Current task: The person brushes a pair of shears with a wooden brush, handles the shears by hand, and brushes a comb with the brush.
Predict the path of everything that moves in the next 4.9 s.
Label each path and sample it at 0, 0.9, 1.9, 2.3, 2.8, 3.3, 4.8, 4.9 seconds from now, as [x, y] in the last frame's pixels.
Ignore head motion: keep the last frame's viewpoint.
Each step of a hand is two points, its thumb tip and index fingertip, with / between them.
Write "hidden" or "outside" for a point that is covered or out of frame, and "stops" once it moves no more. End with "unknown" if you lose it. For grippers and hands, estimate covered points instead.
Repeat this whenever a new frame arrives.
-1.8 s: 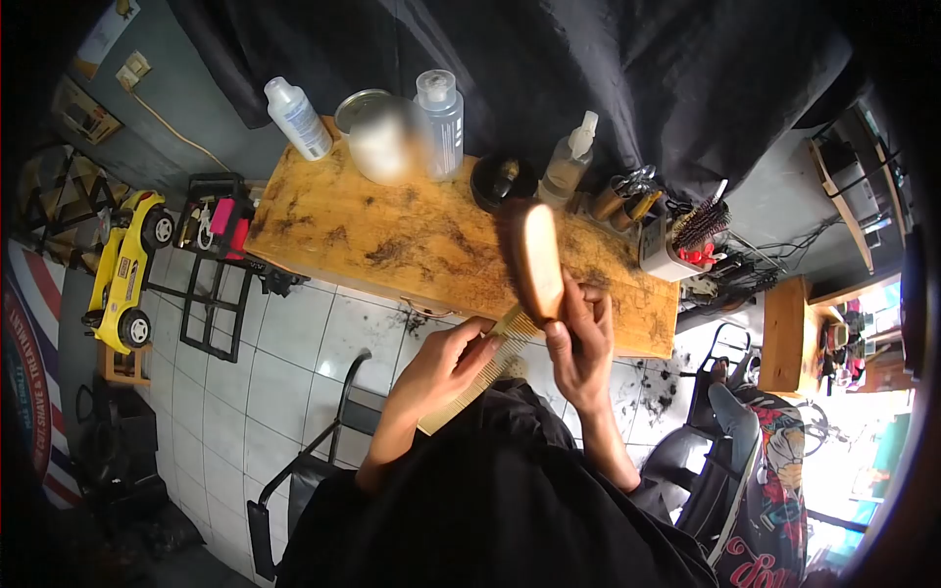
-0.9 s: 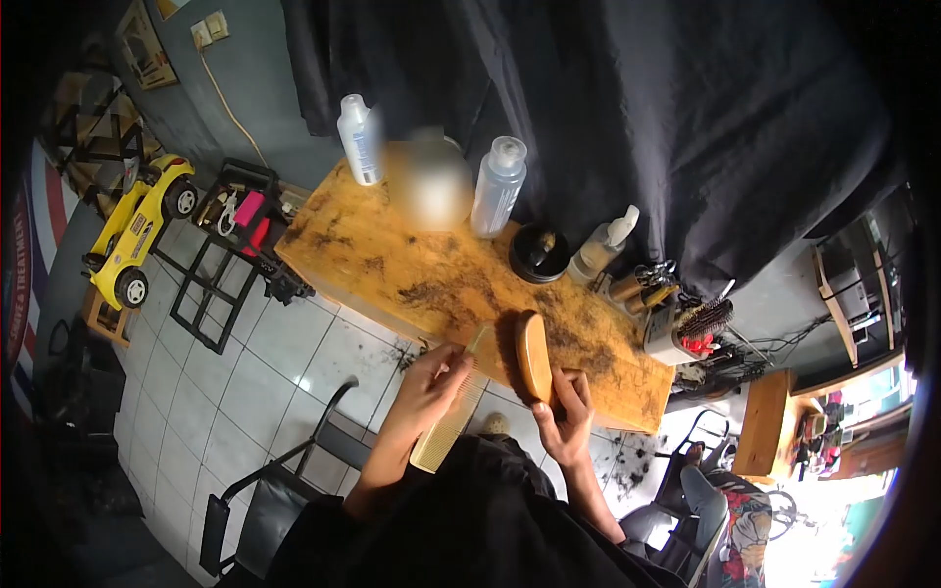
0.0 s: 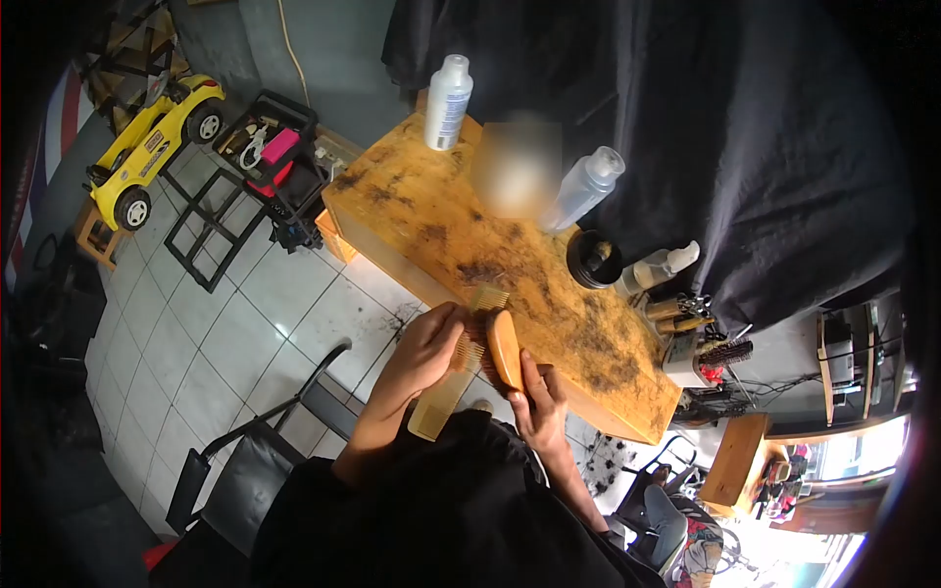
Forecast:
wooden brush with dark bristles: [500, 350] [458, 334] [572, 341] [593, 343] [591, 355] [588, 372] [582, 371] [602, 354]
pale yellow comb: [457, 367] [432, 330] [539, 384] [546, 383] [553, 338] [552, 332] [548, 335] [561, 368]
left hand: [463, 313]/[470, 321] [437, 285]/[448, 285] [554, 339]/[564, 325] [568, 333]/[575, 312] [559, 320]/[549, 309] [561, 316]/[548, 307] [554, 315]/[559, 305] [568, 336]/[576, 320]
right hand: [509, 388]/[525, 349] [459, 378]/[481, 340] [566, 385]/[592, 351] [589, 386]/[608, 348] [587, 397]/[605, 358] [581, 411]/[600, 373] [571, 403]/[597, 375] [586, 391]/[615, 361]

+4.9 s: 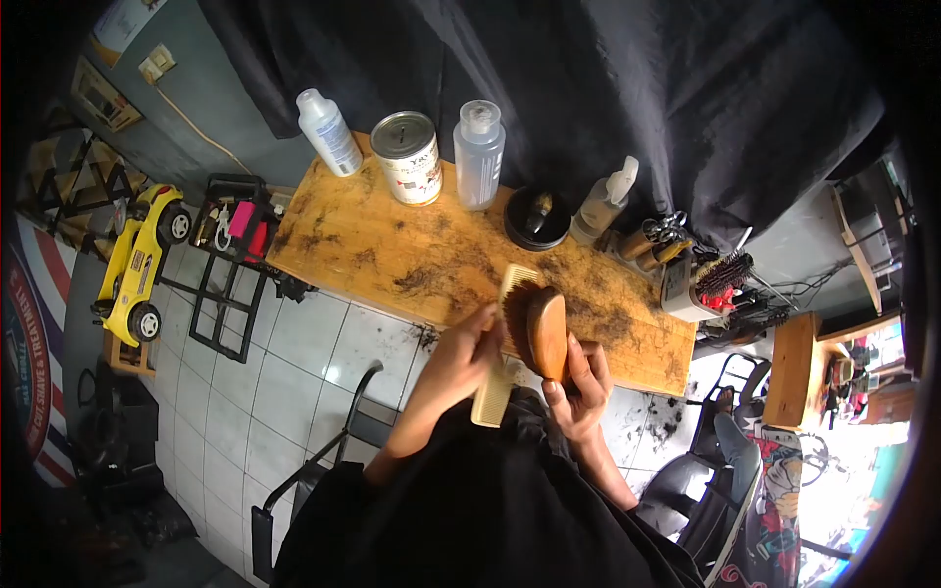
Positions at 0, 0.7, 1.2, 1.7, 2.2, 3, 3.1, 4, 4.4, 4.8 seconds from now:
wooden brush with dark bristles: [543, 332] [544, 326] [539, 309] [546, 299] [518, 305] [473, 371] [480, 365] [524, 304] [554, 317] [585, 312]
pale yellow comb: [500, 360] [510, 377] [492, 385] [487, 361] [475, 340] [459, 304] [460, 304] [483, 327] [478, 343] [483, 380]
left hand: [498, 324]/[504, 303] [510, 345]/[521, 328] [498, 347]/[507, 314] [488, 334]/[497, 304] [470, 313]/[488, 304] [444, 275]/[486, 282] [449, 272]/[489, 278] [472, 296]/[500, 297] [480, 315]/[505, 310] [510, 350]/[529, 363]
right hand: [535, 379]/[561, 336] [537, 367]/[562, 329] [533, 357]/[560, 317] [542, 351]/[570, 312] [530, 354]/[555, 315] [500, 409]/[513, 367] [505, 405]/[517, 363] [533, 358]/[555, 319] [560, 369]/[582, 331] [551, 356]/[567, 342]

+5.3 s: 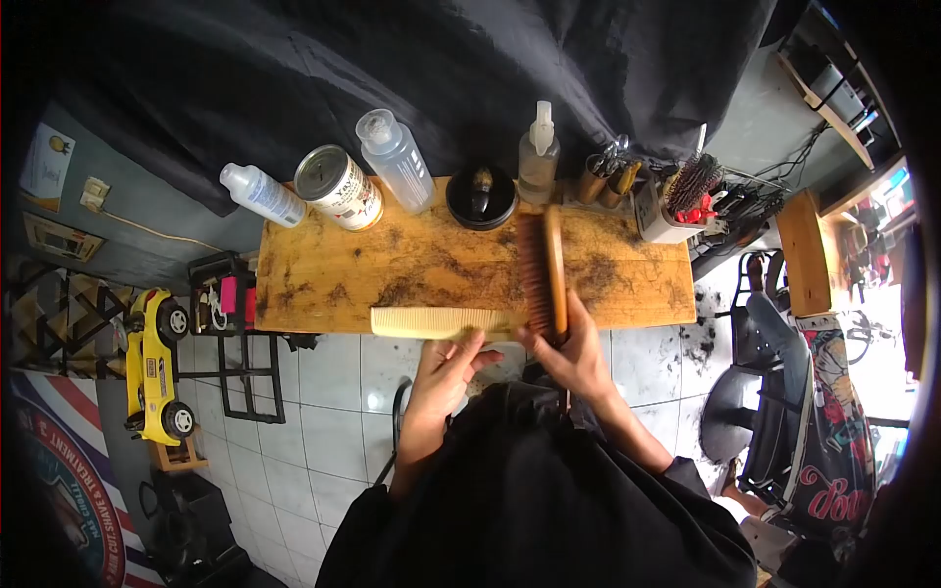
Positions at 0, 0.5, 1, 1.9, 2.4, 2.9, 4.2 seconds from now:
wooden brush with dark bristles: [547, 275] [502, 335] [515, 252] [470, 266] [487, 281] [476, 281] [437, 288]
pale yellow comb: [448, 322] [383, 311] [425, 330] [429, 336] [440, 325] [436, 318] [399, 316]
left hand: [470, 333]/[484, 320] [401, 314]/[411, 299] [453, 329]/[459, 315] [460, 335]/[465, 316] [468, 334]/[472, 316] [456, 325]/[454, 312] [419, 323]/[419, 317]
right hand: [523, 333]/[539, 301] [538, 410]/[542, 360] [547, 350]/[547, 293] [522, 371]/[508, 306] [538, 382]/[529, 315] [525, 391]/[519, 318] [514, 385]/[487, 317]

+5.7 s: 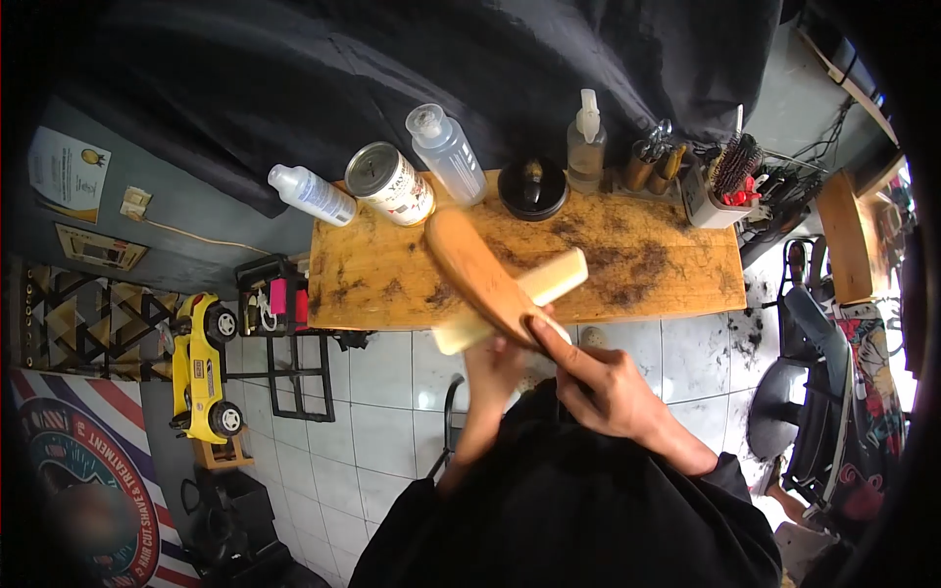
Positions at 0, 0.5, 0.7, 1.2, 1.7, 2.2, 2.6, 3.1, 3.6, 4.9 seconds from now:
wooden brush with dark bristles: [482, 279] [483, 271] [465, 330] [456, 332] [444, 315] [473, 337] [567, 250] [555, 274] [448, 402] [788, 194]
pale yellow comb: [526, 293] [529, 291] [482, 289] [484, 289] [499, 301] [524, 308] [479, 313] [415, 328] [474, 362] [768, 176]
left hand: [516, 323]/[533, 309] [519, 325]/[517, 305] [481, 300]/[489, 291] [492, 296]/[501, 294] [517, 304]/[525, 299] [520, 339]/[518, 336] [483, 323]/[487, 304] [394, 350]/[410, 322] [470, 354]/[472, 376] [773, 186]/[762, 162]
right hand: [569, 383]/[542, 313] [565, 376]/[538, 307] [558, 407]/[523, 350] [549, 415]/[510, 360] [529, 402]/[498, 359] [554, 391]/[520, 372] [592, 344]/[592, 296] [583, 349]/[584, 308] [512, 435]/[497, 404] [789, 247]/[782, 230]

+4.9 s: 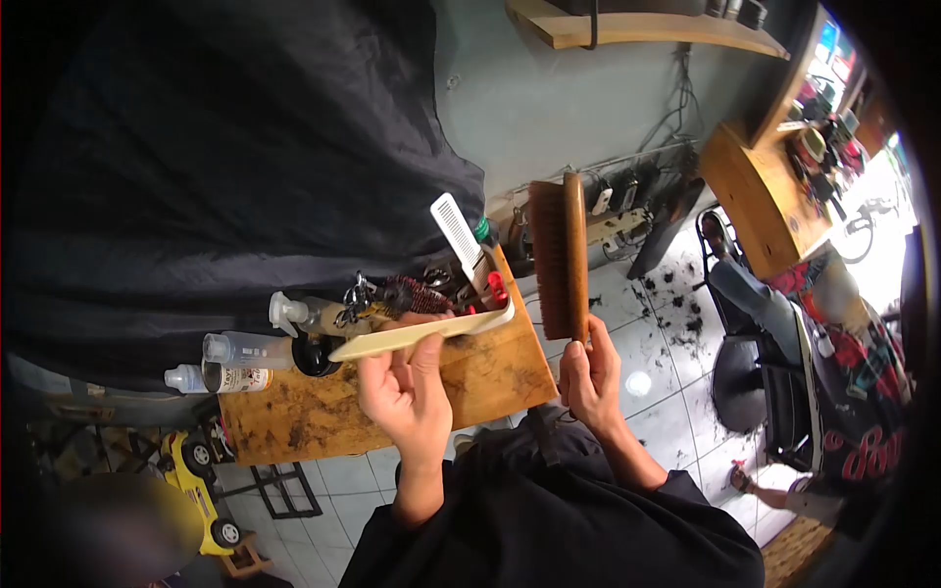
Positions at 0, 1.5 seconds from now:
wooden brush with dark bristles: [563, 260] [547, 217]
pale yellow comb: [418, 332] [452, 248]
left hand: [432, 339]/[404, 320] [492, 284]/[461, 260]
right hand: [568, 340]/[563, 313] [567, 300]/[551, 286]

